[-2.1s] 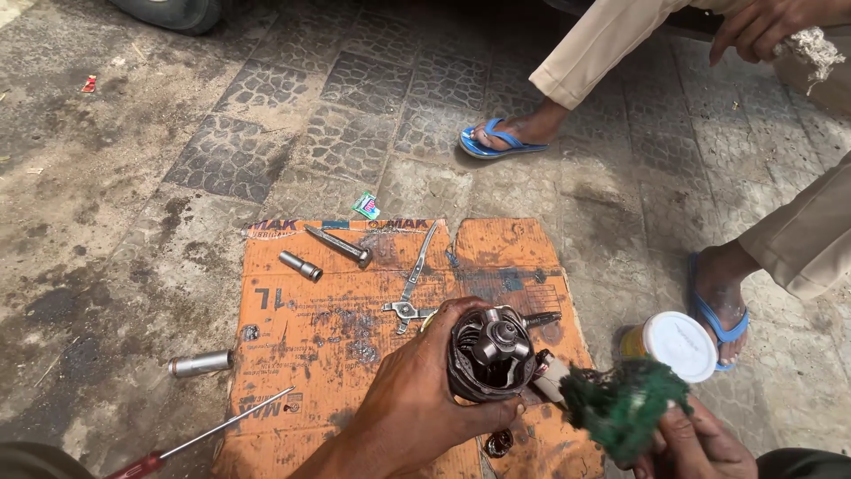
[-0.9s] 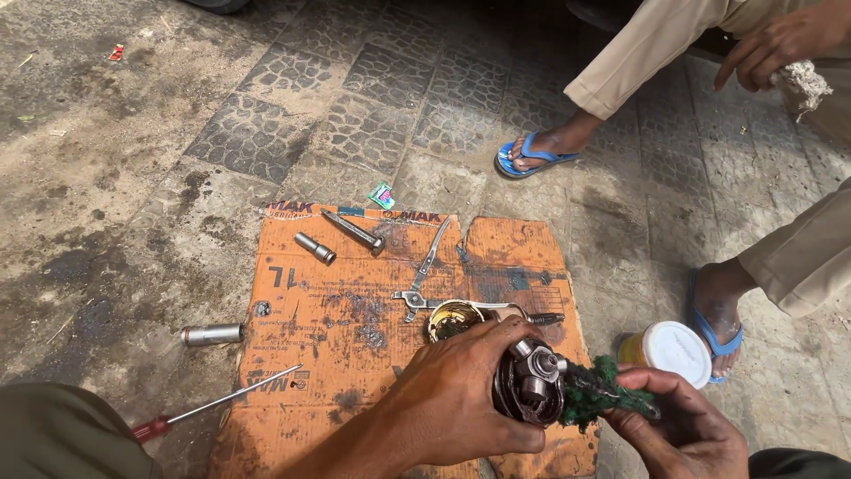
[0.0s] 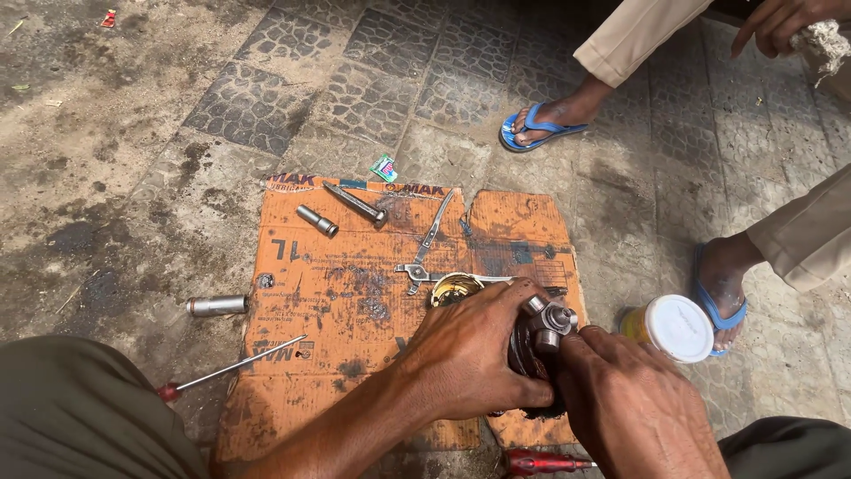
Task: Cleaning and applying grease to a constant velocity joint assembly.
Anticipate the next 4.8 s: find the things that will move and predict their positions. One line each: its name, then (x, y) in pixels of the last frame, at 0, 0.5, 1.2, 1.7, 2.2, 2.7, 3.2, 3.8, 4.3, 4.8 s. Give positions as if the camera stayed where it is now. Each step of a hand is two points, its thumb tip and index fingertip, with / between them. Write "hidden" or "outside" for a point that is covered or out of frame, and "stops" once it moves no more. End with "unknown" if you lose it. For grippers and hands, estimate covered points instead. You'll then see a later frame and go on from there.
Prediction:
CV joint assembly with black rubber boot: (543, 343) (535, 335) (529, 342) (529, 348) (535, 349) (537, 344) (501, 312) (525, 343) (536, 345) (522, 322)
greasy green cleaning rag: (571, 395) (551, 417) (575, 332) (575, 360) (569, 381) (565, 400) (577, 337) (608, 369) (560, 400) (572, 410)
left hand: (543, 405)/(540, 306) (543, 402)/(535, 291) (549, 420)/(525, 290) (540, 412)/(535, 312) (537, 409)/(536, 302) (544, 406)/(536, 293) (523, 374)/(484, 265) (552, 410)/(524, 300) (545, 405)/(527, 294) (541, 387)/(508, 282)
right hand: (565, 376)/(562, 348) (575, 374)/(559, 372) (591, 345)/(584, 330) (598, 347)/(597, 322) (565, 372)/(566, 352) (590, 376)/(575, 386) (623, 346)/(603, 331) (620, 344)/(629, 316) (565, 364)/(565, 336) (590, 353)/(570, 356)

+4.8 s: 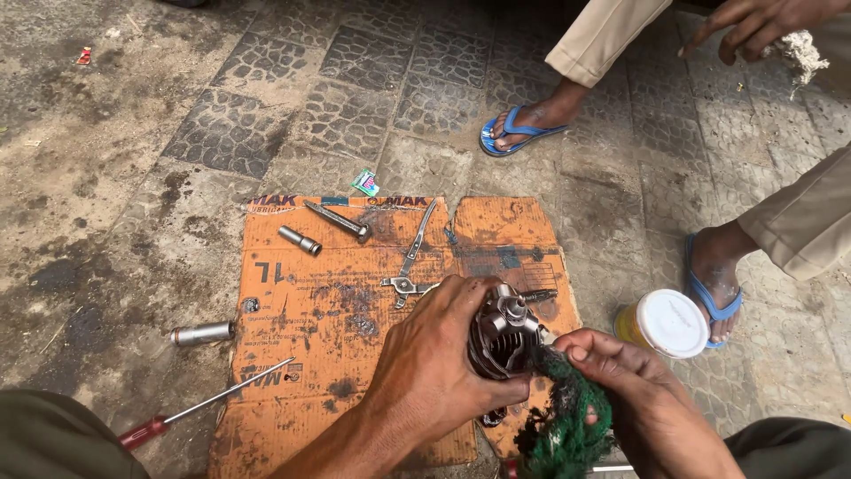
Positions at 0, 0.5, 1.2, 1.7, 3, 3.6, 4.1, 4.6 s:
CV joint assembly with black rubber boot: (505, 333) (496, 341) (515, 362) (512, 360) (510, 349) (501, 347) (493, 339) (501, 361)
greasy green cleaning rag: (565, 419) (571, 344) (662, 344) (561, 396) hidden (534, 396) (538, 395) (549, 391)
left hand: (527, 399)/(491, 293) (511, 408)/(492, 296) (524, 427)/(519, 314) (522, 426)/(522, 322) (514, 397)/(509, 301) (500, 389)/(505, 308) (499, 396)/(500, 300) (506, 432)/(513, 323)
right hand: (579, 360)/(561, 364) (614, 345)/(593, 313) (740, 350)/(730, 320) (578, 378)/(573, 350) unknown

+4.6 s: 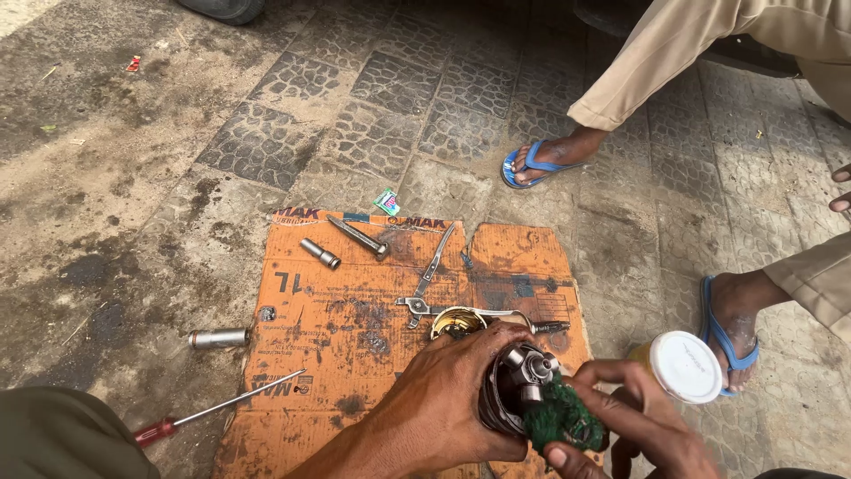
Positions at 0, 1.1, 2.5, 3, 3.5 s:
CV joint assembly with black rubber boot: (520, 386) (546, 432) (548, 469) (554, 442) (560, 415)
greasy green cleaning rag: (562, 418) hidden outside (568, 476) (562, 429)
left hand: (523, 460)/(533, 347) outside/(556, 390) outside/(572, 419) outside/(575, 393) outside/(550, 337)

